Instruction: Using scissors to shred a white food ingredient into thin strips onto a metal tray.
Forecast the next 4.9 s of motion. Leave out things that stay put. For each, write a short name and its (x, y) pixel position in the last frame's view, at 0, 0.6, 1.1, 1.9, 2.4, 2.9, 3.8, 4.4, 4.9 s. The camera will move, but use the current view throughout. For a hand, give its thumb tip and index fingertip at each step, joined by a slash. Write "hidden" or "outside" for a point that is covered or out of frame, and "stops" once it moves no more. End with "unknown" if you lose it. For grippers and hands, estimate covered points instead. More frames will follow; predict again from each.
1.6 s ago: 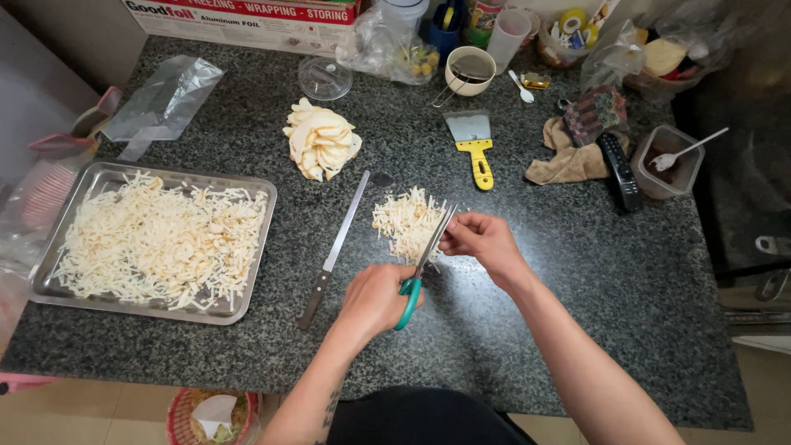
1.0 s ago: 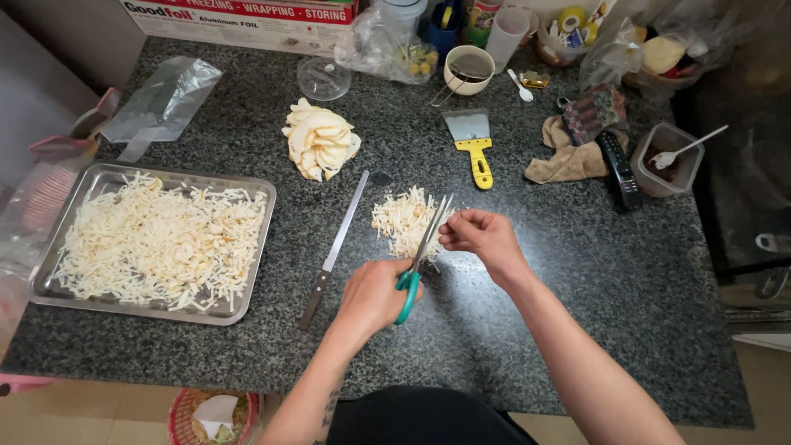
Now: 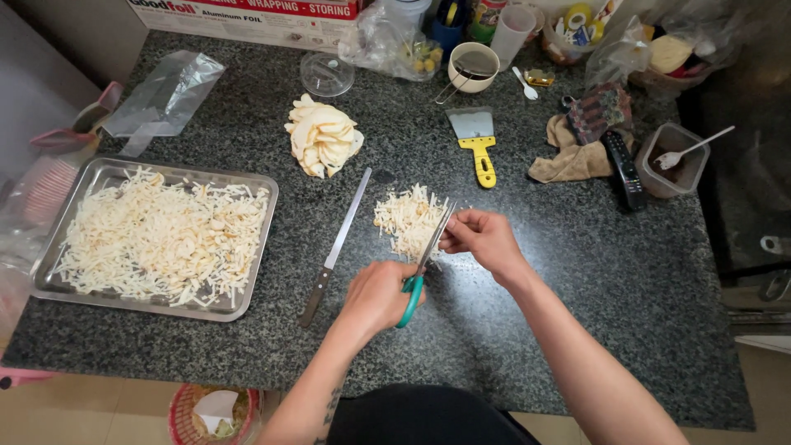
teal-handled scissors: (420, 269) (408, 269) (399, 269) (300, 302) (298, 286) (381, 289) (395, 317) (280, 257) (358, 258)
handful of white food slices: hidden hidden hidden hidden hidden hidden (429, 169) (436, 199) (446, 184)
left hand: (423, 293)/(419, 294) (407, 289)/(406, 282) (383, 280)/(382, 246) (302, 323)/(288, 298) (305, 310)/(291, 295) (374, 318)/(363, 275) (399, 329)/(371, 299) (299, 275)/(265, 249) (368, 280)/(353, 258)
right hand: (448, 223)/(446, 224) (447, 223)/(444, 229) (420, 254)/(416, 221) (477, 231)/(476, 231) (482, 250)/(481, 237) (478, 239)/(483, 218) (423, 180)/(431, 169) (446, 197)/(436, 188) (449, 182)/(442, 171)

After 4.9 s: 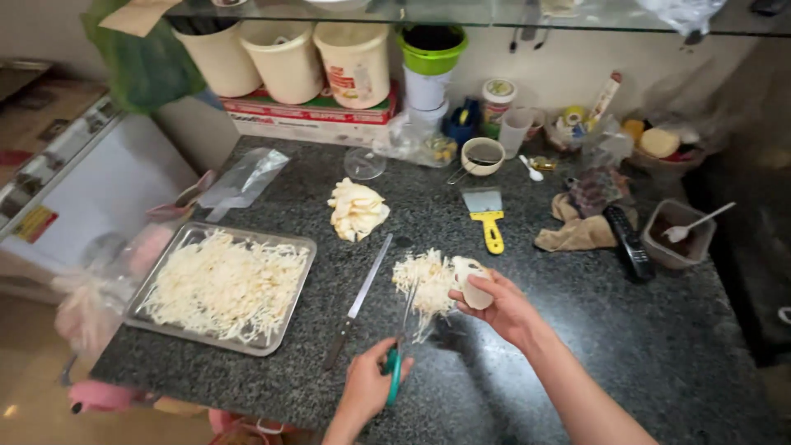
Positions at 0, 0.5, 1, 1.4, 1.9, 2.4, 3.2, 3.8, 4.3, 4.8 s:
teal-handled scissors: (399, 346) (416, 348) (438, 337) (444, 332) stops
handful of white food slices: (472, 283) (474, 296) (488, 302) (490, 304) (493, 305) (496, 305) (491, 308) stops
left hand: (407, 367)/(395, 347) (423, 373)/(412, 352) (442, 358)/(438, 335) (448, 352)/(443, 330) (448, 356)/(450, 341) (446, 352)/(445, 339) (446, 356)/(451, 349) stops
right hand: (474, 281)/(469, 272) (466, 291)/(460, 281) (474, 293)/(469, 293) (475, 300)/(470, 301) (477, 299)/(474, 304) (482, 296)/(482, 297) (475, 303)/(472, 305) stops

